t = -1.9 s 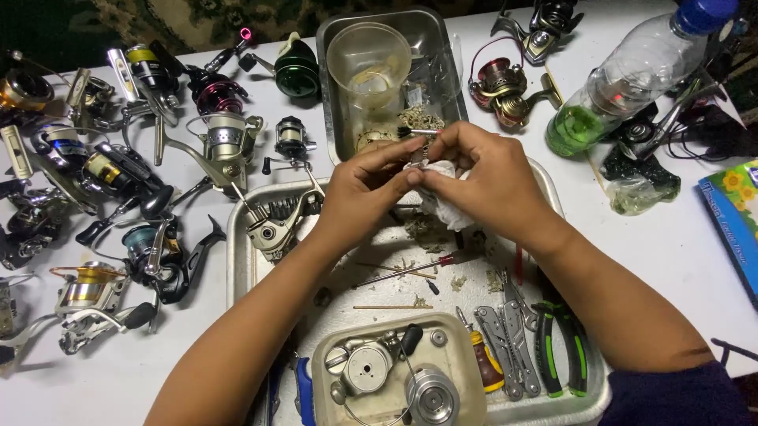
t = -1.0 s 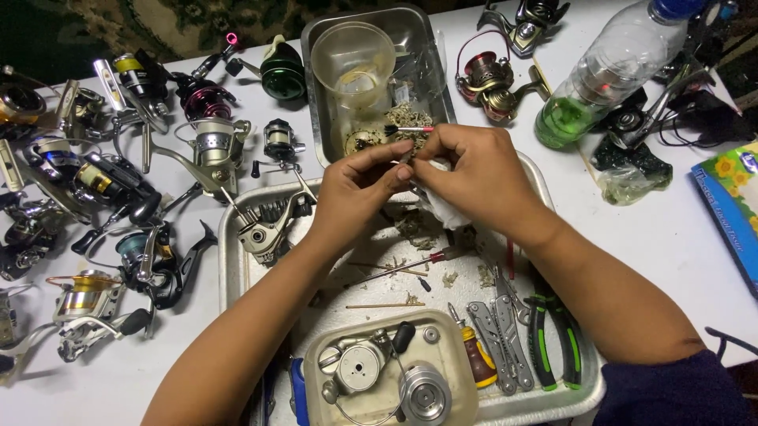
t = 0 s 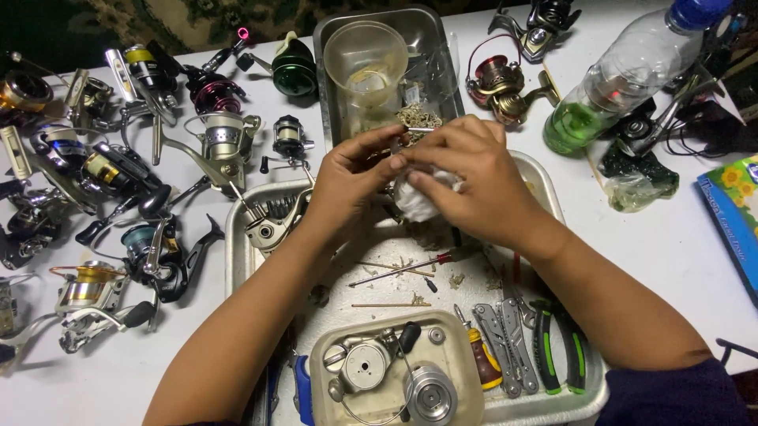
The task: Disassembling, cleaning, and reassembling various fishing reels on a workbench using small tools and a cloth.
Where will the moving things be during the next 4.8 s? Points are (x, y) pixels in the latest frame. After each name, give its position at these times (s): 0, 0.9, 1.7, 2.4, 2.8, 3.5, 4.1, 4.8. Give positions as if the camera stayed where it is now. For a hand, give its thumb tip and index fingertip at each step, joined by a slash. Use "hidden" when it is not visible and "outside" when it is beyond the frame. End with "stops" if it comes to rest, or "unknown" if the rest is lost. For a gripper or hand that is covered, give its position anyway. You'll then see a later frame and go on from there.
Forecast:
crumpled white tissue: (420, 195) (418, 205) (420, 192) (430, 192) (424, 196) (430, 175) (427, 180) (424, 188)
curved silver reel cover piece: (398, 162) (408, 159) (400, 159) (404, 140) (395, 142) hidden hidden (406, 157)
left hand: (403, 164)/(401, 130) (406, 155)/(408, 125) (390, 145)/(395, 122) (381, 141)/(391, 129) (378, 142)/(386, 119) (408, 164)/(413, 133) (403, 169)/(414, 151) (400, 164)/(407, 143)
right hand: (412, 180)/(403, 153) (409, 180)/(419, 170) (408, 181)/(413, 164) (423, 167)/(415, 159) (417, 176)/(409, 164) (418, 154)/(423, 144) (412, 152)/(410, 157) (413, 164)/(411, 168)

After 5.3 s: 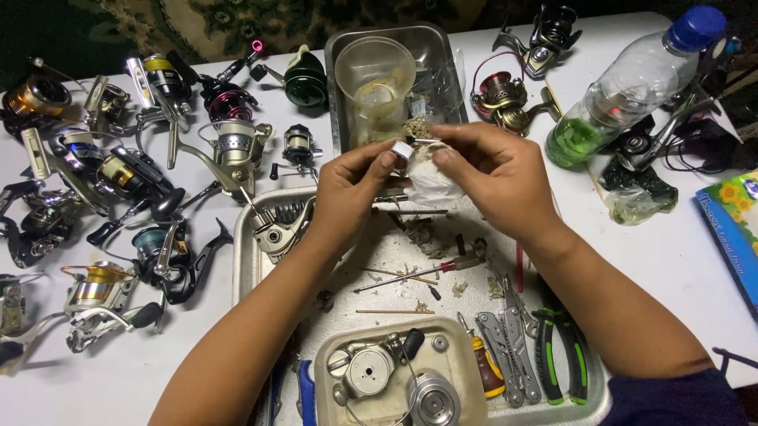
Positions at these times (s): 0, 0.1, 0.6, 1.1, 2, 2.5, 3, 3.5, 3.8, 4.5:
crumpled white tissue: (432, 180) (433, 188) (440, 184) (427, 182) (424, 166) (428, 162) (425, 181) (422, 199) (429, 191) (408, 189)
curved silver reel cover piece: (403, 151) (411, 157) (414, 162) (417, 167) (413, 173) (425, 164) (437, 155) (450, 145) (461, 126) (460, 125)
left hand: (393, 156)/(398, 141) (404, 166)/(408, 149) (415, 175)/(411, 157) (414, 185)/(419, 161) (406, 190)/(406, 137) (407, 187)/(402, 125) (412, 191)/(414, 136) (418, 175)/(423, 162) (417, 179)/(415, 156) (420, 178)/(409, 193)
right hand: (432, 158)/(431, 131) (430, 162)/(432, 149) (438, 156)/(443, 148) (426, 159)/(422, 148) (425, 164)/(418, 166) (428, 165)/(424, 166) (430, 163)/(423, 159) (422, 172)/(430, 156) (433, 155)/(435, 145) (456, 132)/(441, 128)

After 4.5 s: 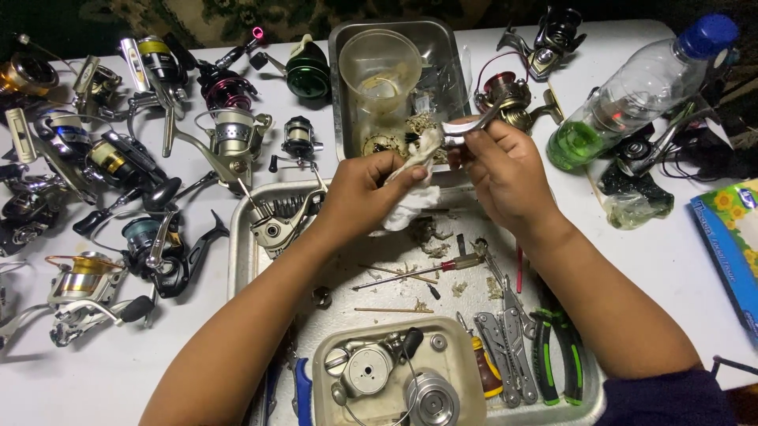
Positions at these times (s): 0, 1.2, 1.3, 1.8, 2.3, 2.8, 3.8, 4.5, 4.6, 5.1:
crumpled white tissue: (413, 187) (422, 178) (418, 177) (400, 178) (403, 192) (390, 165) (398, 197) (391, 187) (400, 198) (411, 207)
curved silver reel cover piece: (469, 124) hidden hidden (415, 178) (415, 163) (428, 155) (415, 164) (425, 159) (425, 160) (411, 164)
left hand: (426, 176)/(414, 191) (418, 165)/(419, 147) (417, 168)/(415, 159) (402, 160)/(402, 154) (401, 158)/(404, 155) (373, 130)/(380, 131) (407, 162)/(409, 163) (392, 150)/(398, 141) (409, 158)/(409, 147) (404, 167)/(413, 157)
right hand: (464, 131)/(449, 126) (437, 162)/(423, 152) (437, 167)/(421, 155) (424, 190)/(411, 165) (424, 186)/(409, 175) (432, 171)/(430, 148) (423, 185)/(412, 179) (429, 170)/(429, 152) (429, 174)/(425, 157) (417, 189)/(407, 190)

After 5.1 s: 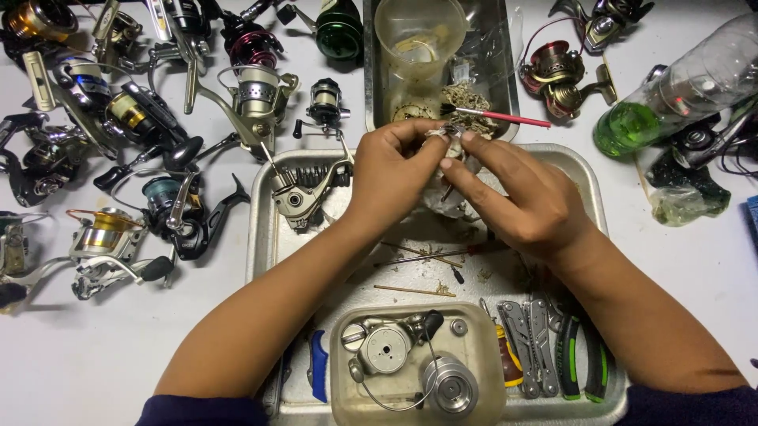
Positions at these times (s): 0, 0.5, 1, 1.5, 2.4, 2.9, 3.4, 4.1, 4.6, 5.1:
crumpled white tissue: (445, 183) (449, 181) (448, 176) (464, 137) (450, 181) (448, 166) (451, 159) (450, 158) (434, 122) (443, 119)
curved silver reel cover piece: (455, 135) (454, 137) (456, 128) (499, 117) (485, 141) (504, 129) (487, 139) (480, 141) (505, 103) (447, 141)
left hand: (442, 139)/(452, 129) (452, 143)/(460, 131) (460, 135)/(458, 122) (457, 121)/(463, 82) (461, 156)/(458, 144) (451, 156)/(455, 128) (456, 162)/(479, 129) (468, 159)/(451, 130) (414, 113)/(416, 93) (446, 129)/(440, 108)
right hand: (458, 164)/(447, 164) (453, 171)/(442, 173) (462, 159)/(452, 159) (514, 123)/(503, 109) (498, 126)/(481, 124) (518, 112)/(498, 102) (497, 122)/(487, 107) (480, 132)/(476, 127) (514, 104)/(518, 99) (458, 164)/(467, 159)

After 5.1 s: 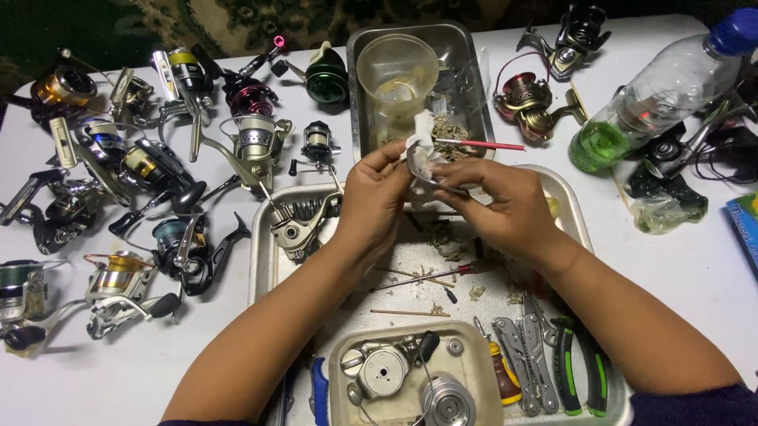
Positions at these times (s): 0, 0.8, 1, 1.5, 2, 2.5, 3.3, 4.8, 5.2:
crumpled white tissue: (422, 151) (432, 177) (432, 176) (426, 183) (414, 159) (422, 195) (446, 197) (403, 142) (410, 158)
curved silver reel cover piece: (424, 172) (419, 171) (420, 170) (416, 174) (428, 171) (441, 191) (462, 160) (430, 144) (441, 139)
left hand: (424, 161)/(419, 142) (438, 161)/(434, 160) (435, 161)/(431, 168) (430, 174)/(429, 168) (396, 153)/(413, 150) (426, 188)/(433, 178) (433, 175)/(448, 180) (401, 147)/(402, 136) (416, 158)/(416, 148)
right hand: (436, 191)/(442, 186) (446, 182)/(445, 184) (448, 186)/(447, 189) (443, 182)/(439, 186) (452, 171)/(452, 171) (446, 184)/(438, 178) (482, 152)/(490, 160) (454, 167)/(457, 156) (467, 165)/(472, 142)

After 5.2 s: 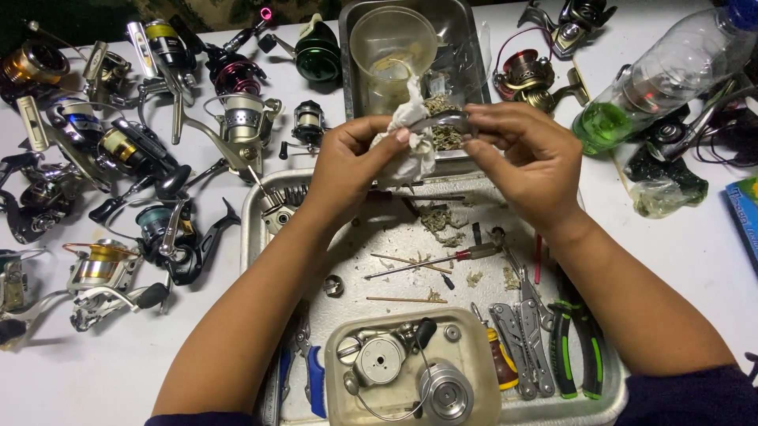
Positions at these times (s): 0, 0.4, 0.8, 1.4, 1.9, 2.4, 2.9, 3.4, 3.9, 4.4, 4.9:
crumpled white tissue: (407, 140) (403, 130) (437, 149) (421, 140) (376, 133) (377, 182) (300, 198) (230, 211) (189, 247) (332, 192) (461, 294)
curved silver reel cover piece: (441, 118) (458, 121) (455, 145) (441, 133) (459, 145) (560, 110) (458, 187) (364, 240) (288, 282) (294, 277) (300, 272)
left hand: (413, 139)/(414, 129) (397, 126)/(407, 118) (443, 161)/(439, 138) (425, 148)/(416, 133) (363, 121)/(366, 98) (365, 148)/(373, 178) (265, 227)/(277, 249) (244, 215)/(261, 206) (149, 222)/(195, 227) (333, 202)/(308, 128) (265, 262)/(294, 202)
right hand: (467, 147)/(473, 122) (480, 121)/(480, 103) (461, 151)/(457, 135) (445, 163)/(451, 139) (471, 155)/(468, 143) (572, 132)/(575, 125) (464, 203)/(469, 195) (378, 254)/(370, 241) (301, 292)/(294, 282) (344, 208)/(335, 189) (460, 275)/(436, 255)

